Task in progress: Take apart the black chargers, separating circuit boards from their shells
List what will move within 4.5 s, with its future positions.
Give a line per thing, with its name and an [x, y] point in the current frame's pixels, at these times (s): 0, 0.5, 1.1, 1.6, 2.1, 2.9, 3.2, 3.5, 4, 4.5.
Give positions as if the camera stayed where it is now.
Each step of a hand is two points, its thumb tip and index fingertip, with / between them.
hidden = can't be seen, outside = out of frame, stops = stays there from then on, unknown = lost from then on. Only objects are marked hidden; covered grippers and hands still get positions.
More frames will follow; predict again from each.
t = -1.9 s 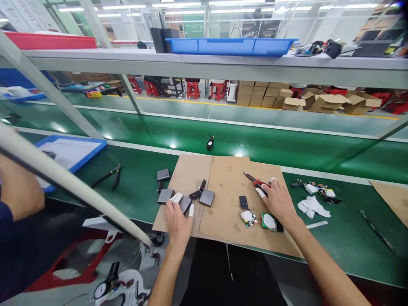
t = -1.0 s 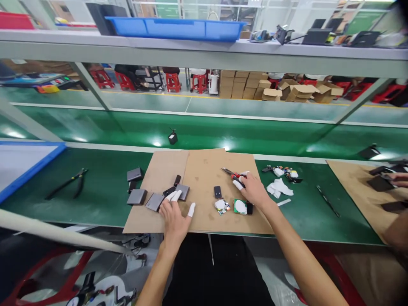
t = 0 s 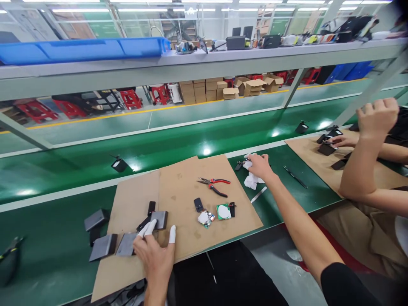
red-handled pliers: [212, 184] [212, 184] [210, 188] [201, 185] [189, 258] [196, 260] [200, 257] [205, 239] [208, 228] [216, 196]
black charger shell: [159, 219] [162, 226] [151, 256] [149, 266] [144, 293] [159, 299] [162, 292] [171, 263] [185, 242] [175, 231]
circuit board with white paste: [248, 164] [238, 194] [235, 197] [232, 200] stops
left hand: [168, 229]/[154, 222] [168, 233]/[151, 227] [137, 268]/[149, 246] [158, 268]/[148, 252] [158, 291]/[147, 272] outside/[167, 292] outside/[172, 291] [187, 280]/[184, 259] [188, 252]/[186, 236] [181, 235]/[173, 227]
right hand: [248, 165]/[246, 159] [237, 195]/[237, 190] [213, 195]/[219, 194] [204, 185]/[206, 188] [208, 265]/[204, 260] [223, 241]/[223, 261] [227, 244]/[221, 257] [210, 242]/[218, 233] [211, 231]/[217, 229] [219, 195]/[225, 197]

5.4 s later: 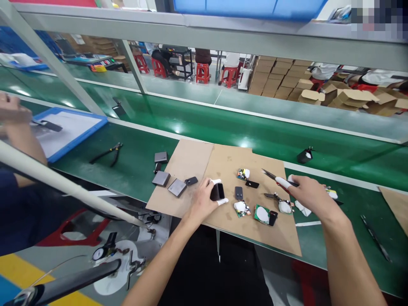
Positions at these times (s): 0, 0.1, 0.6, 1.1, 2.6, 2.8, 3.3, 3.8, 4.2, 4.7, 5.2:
red-handled pliers: [280, 181] [280, 178] [250, 198] [218, 216] [240, 211] [249, 220] [248, 233] [246, 232] [243, 221] [247, 217] [248, 217]
black charger shell: [217, 192] [217, 193] [225, 172] stops
black charger shell: [177, 187] [177, 187] [179, 188] [173, 201] [184, 184] stops
black charger shell: [161, 178] [161, 178] [161, 178] [161, 178] [196, 218] [202, 221] [207, 232] [210, 229] [215, 219] [218, 216] [220, 216]
left hand: [228, 197]/[221, 182] [228, 200]/[220, 182] [185, 193]/[177, 184] [180, 199]/[176, 194] [203, 219]/[200, 210] [216, 241]/[209, 213] [218, 252]/[215, 220] [218, 245]/[218, 219] [213, 227]/[221, 214] [215, 218]/[218, 212] [216, 217]/[218, 212]
right hand: [281, 182]/[291, 192] [283, 181]/[292, 191] [252, 203]/[252, 205] [221, 216]/[217, 218] [245, 220]/[242, 219] [255, 228]/[255, 232] [255, 244]/[259, 248] [253, 243]/[254, 242] [243, 226]/[249, 225] [247, 223]/[244, 218] [249, 223]/[248, 218]

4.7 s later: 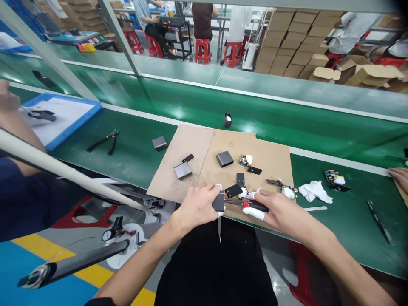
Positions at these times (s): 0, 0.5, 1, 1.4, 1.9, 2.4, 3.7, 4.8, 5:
red-handled pliers: [247, 203] [248, 203] [248, 204] [252, 203] [250, 209] [249, 213] [246, 208] [244, 211] [245, 212]
left hand: [215, 204]/[218, 198] [215, 203]/[217, 199] [216, 204]/[218, 199] [221, 208]/[220, 199] [226, 219]/[217, 204] [223, 220]/[221, 206] [209, 198]/[219, 190] [211, 200]/[218, 195] [211, 204]/[219, 200]
right hand: [247, 209]/[245, 204] [250, 209]/[248, 204] [249, 210]/[248, 205] [253, 211]/[254, 201] [257, 213]/[262, 214] [265, 214]/[263, 222] [249, 215]/[258, 220] [245, 216]/[258, 218] [248, 217]/[255, 215]

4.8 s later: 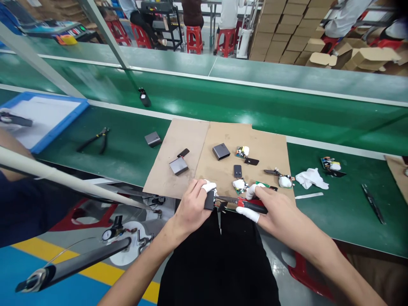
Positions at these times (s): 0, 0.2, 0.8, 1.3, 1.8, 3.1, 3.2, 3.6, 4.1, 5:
red-handled pliers: [241, 202] [242, 204] [243, 198] [245, 197] [246, 201] [242, 194] stops
black charger shell: [209, 200] [212, 201] [213, 196] [213, 196] [211, 192] [214, 192] stops
left hand: [208, 194]/[214, 188] [207, 198]/[216, 193] [208, 196]/[213, 191] [209, 192]/[214, 189] [213, 187]/[216, 181] [208, 196]/[212, 186] stops
right hand: [242, 207]/[255, 208] [245, 209]/[252, 206] [247, 202]/[250, 205] [248, 202]/[247, 201] [260, 204]/[262, 211] [243, 198]/[246, 197] [244, 198]/[247, 197] [246, 199]/[248, 199] [248, 199]/[247, 199] [243, 198]/[249, 195]

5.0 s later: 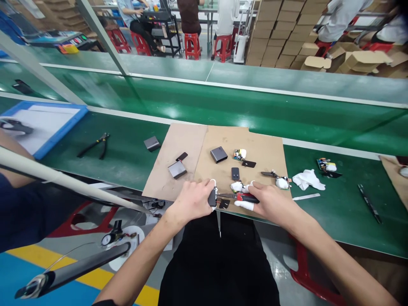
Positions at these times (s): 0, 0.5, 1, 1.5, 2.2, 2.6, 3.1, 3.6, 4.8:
red-handled pliers: [239, 197] [239, 195] [273, 188] [276, 193] [281, 194] [279, 212] [255, 218] [253, 217] [282, 181]
black charger shell: [177, 170] [177, 170] [177, 170] [177, 170] [192, 183] [217, 200] [211, 211] [215, 212] [191, 182]
black charger shell: [212, 197] [211, 195] [155, 165] [162, 165] stops
left hand: [208, 200]/[211, 192] [207, 198]/[210, 191] [163, 161]/[151, 163] [175, 169]/[166, 162] [195, 185]/[191, 176] [231, 212]/[219, 191] [212, 214]/[216, 198] [202, 213]/[217, 205] [202, 185]/[191, 178]
right hand: [241, 200]/[247, 197] [247, 197]/[247, 199] [273, 197]/[273, 190] [272, 202]/[273, 194] [280, 204]/[278, 196] [284, 223]/[283, 223] [266, 230]/[260, 227] [263, 229]/[261, 229] [288, 193]/[282, 188]

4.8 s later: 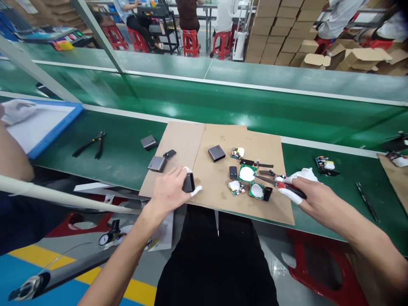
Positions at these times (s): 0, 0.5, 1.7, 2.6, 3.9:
red-handled pliers: [279, 181] [279, 175] [268, 191] [183, 164] [183, 164]
black charger shell: [188, 182] [208, 180] [187, 176] [173, 177] [217, 192]
circuit board with white paste: [247, 173] [253, 161] [264, 149] [253, 154] [275, 182]
left hand: [199, 185]/[188, 178] [220, 185]/[210, 174] [197, 178]/[191, 168] [180, 176]/[178, 170] [234, 193]/[230, 185]
right hand: [285, 193]/[279, 188] [279, 177]/[294, 186] [269, 203]/[267, 207] [256, 157]/[268, 162] [266, 196]/[253, 175]

